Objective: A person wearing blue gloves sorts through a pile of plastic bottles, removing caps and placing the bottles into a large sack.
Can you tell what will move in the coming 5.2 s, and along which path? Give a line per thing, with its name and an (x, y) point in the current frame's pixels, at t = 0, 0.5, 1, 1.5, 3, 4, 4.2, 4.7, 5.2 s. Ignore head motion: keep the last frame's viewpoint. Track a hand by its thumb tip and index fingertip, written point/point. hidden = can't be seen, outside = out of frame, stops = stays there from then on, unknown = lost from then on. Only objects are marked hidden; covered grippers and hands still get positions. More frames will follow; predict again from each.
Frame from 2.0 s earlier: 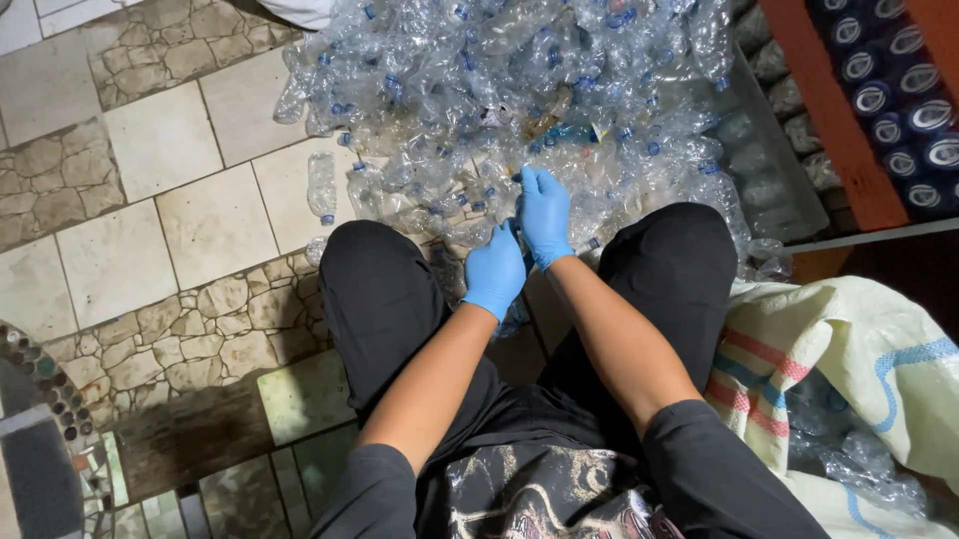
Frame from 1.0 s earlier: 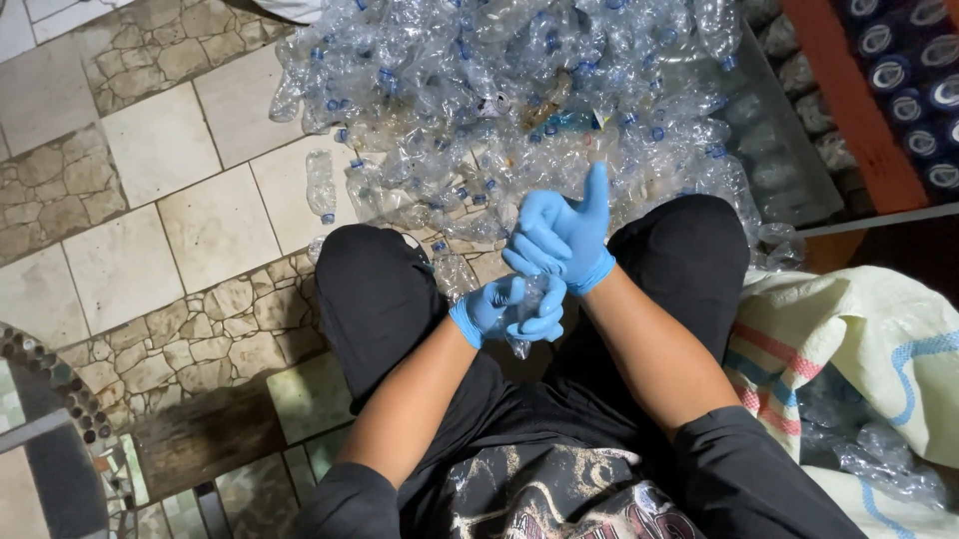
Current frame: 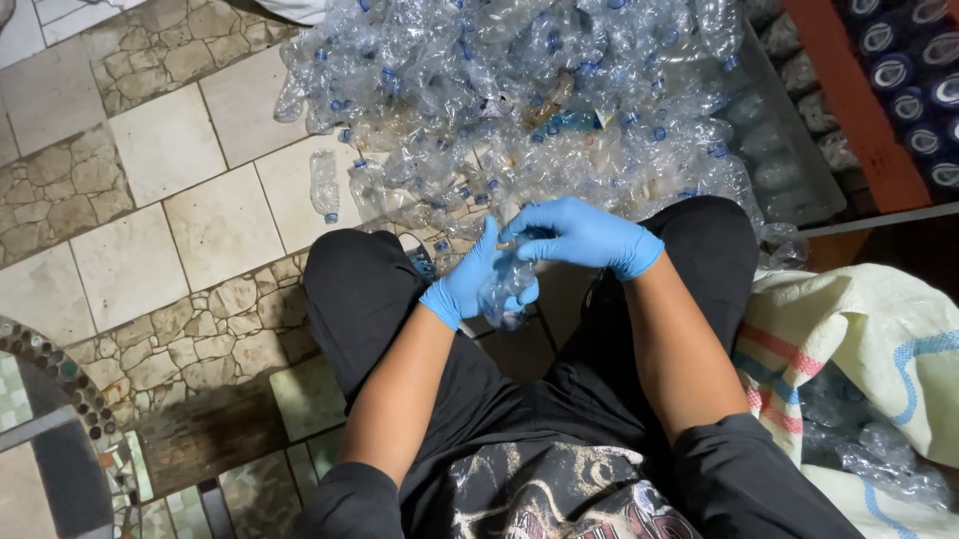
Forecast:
clear plastic bottle with blue neck ring: (509, 284) (512, 280) (511, 240) (469, 205) outside hidden hidden hidden hidden
left hand: (486, 222)/(520, 247) (529, 268)/(529, 253) (526, 244)/(523, 230) (476, 194)/(469, 187) (534, 248)/(527, 217) (469, 165)/(452, 134) (469, 165)/(458, 151) (466, 161)/(460, 157) (489, 135)/(446, 138)
right hand: (519, 259)/(511, 240) (523, 243)/(512, 225) (504, 233)/(506, 217) (486, 207)/(473, 202) outside (675, 134)/(675, 119) (582, 176)/(592, 166) (545, 198)/(540, 197) (511, 209)/(480, 169)

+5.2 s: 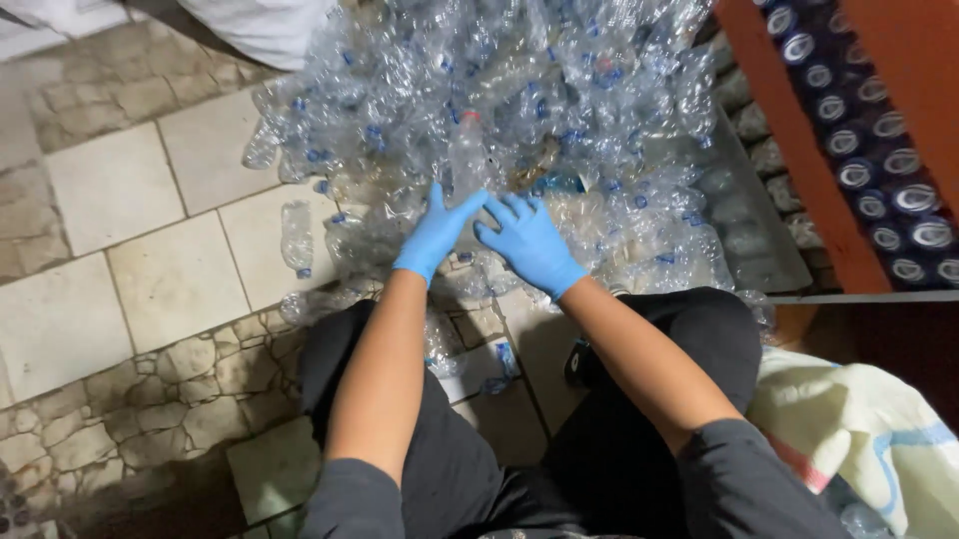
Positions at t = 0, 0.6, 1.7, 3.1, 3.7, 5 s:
clear plastic bottle with red neck ring: (469, 165) (530, 341) (524, 372) (531, 320) (540, 383) (526, 392)
left hand: (489, 192)/(437, 184) (498, 334)/(565, 331) (530, 362)/(547, 367) (550, 355)/(541, 333) (555, 395)/(556, 427) (534, 384)/(540, 401)
right hand: (504, 262)/(474, 222) (590, 302)/(523, 241) (583, 309)/(516, 299) (544, 247)/(518, 278) (588, 277)/(502, 293) (553, 309)/(501, 345)

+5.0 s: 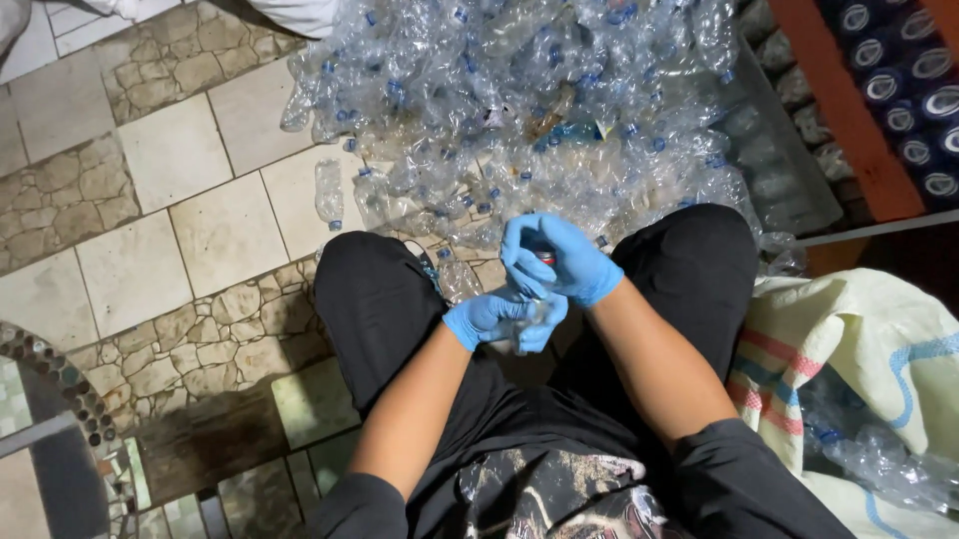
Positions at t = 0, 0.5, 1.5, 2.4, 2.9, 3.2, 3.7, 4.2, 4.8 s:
clear plastic bottle with red neck ring: (530, 302) (511, 245) (867, 242) hidden hidden hidden hidden hidden hidden
clear plastic bottle with blue neck ring: hidden hidden hidden hidden hidden hidden hidden (512, 240) (520, 203)
left hand: (541, 302)/(547, 319) (553, 282)/(550, 261) (562, 249)/(569, 239) (545, 247)/(558, 244) (546, 165)/(556, 150) (494, 165)/(499, 155) (485, 146)/(476, 123) (486, 161)/(477, 156) (514, 172)/(540, 191)
right hand: (552, 214)/(505, 255) (509, 188)/(510, 214) (935, 136)/(886, 159) outside (734, 208)/(719, 187) (564, 202)/(566, 194) (498, 271)/(503, 250) (518, 248)/(520, 229) (524, 237)/(514, 186)

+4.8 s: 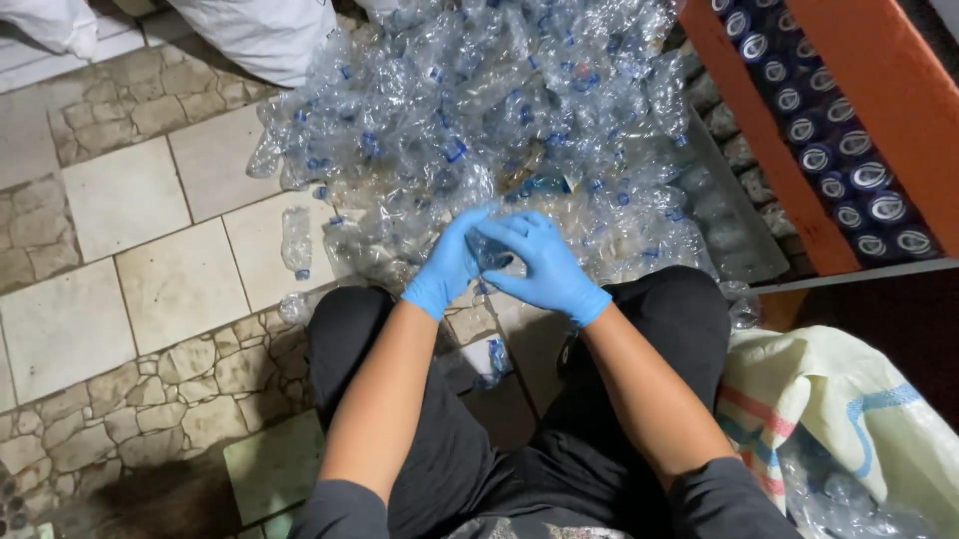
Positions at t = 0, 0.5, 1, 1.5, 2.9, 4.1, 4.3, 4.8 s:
clear plastic bottle with blue neck ring: (485, 240) (526, 277) (510, 246) (543, 296) (534, 302) (497, 252) (497, 239) (805, 154)
left hand: (479, 209)/(505, 228) (524, 285)/(540, 292) (530, 290)/(533, 277) (546, 308)/(565, 323) (552, 325)/(551, 334) (510, 287)/(519, 275) (522, 274)/(520, 243) (334, 256)/(337, 242)
right hand: (489, 274)/(479, 225) (551, 231)/(519, 210) (494, 221)/(510, 198) (587, 232)/(522, 224) (574, 212)/(516, 254) (508, 263)/(504, 248) (504, 250)/(501, 231) (806, 175)/(795, 143)

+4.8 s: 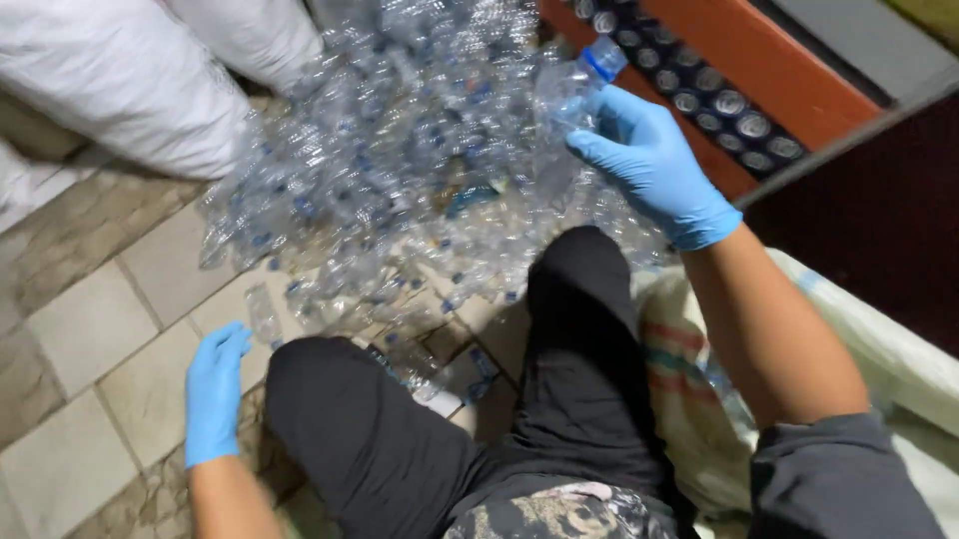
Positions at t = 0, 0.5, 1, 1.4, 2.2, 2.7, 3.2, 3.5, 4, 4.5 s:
clear plastic bottle with blue neck ring: (566, 123) (859, 247) (891, 316) hidden hidden hidden hidden hidden hidden hidden
clear plastic bottle with blue neck ring: hidden hidden hidden hidden hidden hidden (490, 196) (474, 209) (461, 281) (470, 323)
left hand: (237, 343)/(240, 328) (483, 412)/(495, 409) (505, 461)/(514, 453) (496, 517)/(499, 504) (509, 462)/(505, 470) (489, 339)/(483, 342) (480, 303)/(477, 304) (461, 268)/(453, 264) (459, 258)/(459, 261) (478, 327)/(489, 319)
right hand: (570, 141)/(559, 116) (845, 277)/(864, 257) (881, 332)/(906, 313) (799, 304)/(803, 255) (550, 285)/(535, 264) (501, 217)/(508, 206) (492, 211)/(488, 205) (468, 217)/(479, 198) (468, 286)/(463, 255) (464, 301)/(444, 284)

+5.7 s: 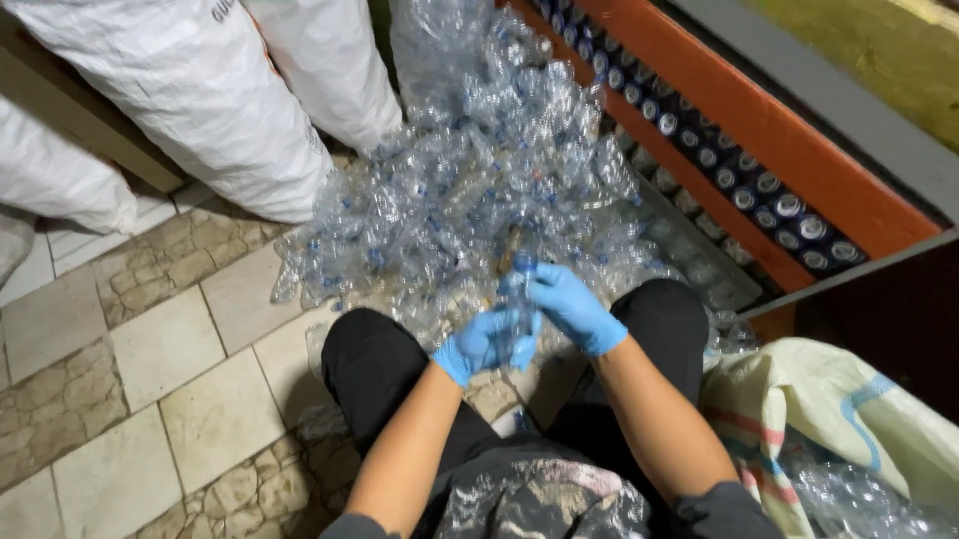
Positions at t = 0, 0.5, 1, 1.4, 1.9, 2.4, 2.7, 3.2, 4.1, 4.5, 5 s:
clear plastic bottle with blue neck ring: (515, 311) (519, 323) (521, 311) (530, 331) (534, 334) (580, 336) (772, 341) hidden hidden hidden hidden
pale woven sack with red and blue stripes: (824, 437) (824, 437) (824, 437) (824, 437) (824, 437) (824, 437) (824, 437) (824, 437) (844, 463) (896, 413) (861, 417)
left hand: (516, 312)/(535, 317) (530, 344)/(533, 328) (523, 334)/(531, 331) (532, 344)/(548, 341) (504, 311)/(541, 344) (567, 304)/(602, 321) (586, 289)/(616, 316) (544, 275)/(557, 274) (760, 325)/(744, 322) (789, 234)/(777, 248) (760, 277)/(739, 280)
right hand: (519, 286)/(514, 281) (517, 317)/(515, 297) (512, 302)/(519, 279) (571, 341)/(520, 287) (549, 344)/(540, 299) (604, 353)/(597, 303) (782, 377)/(813, 325) (947, 490)/outside outside outside outside

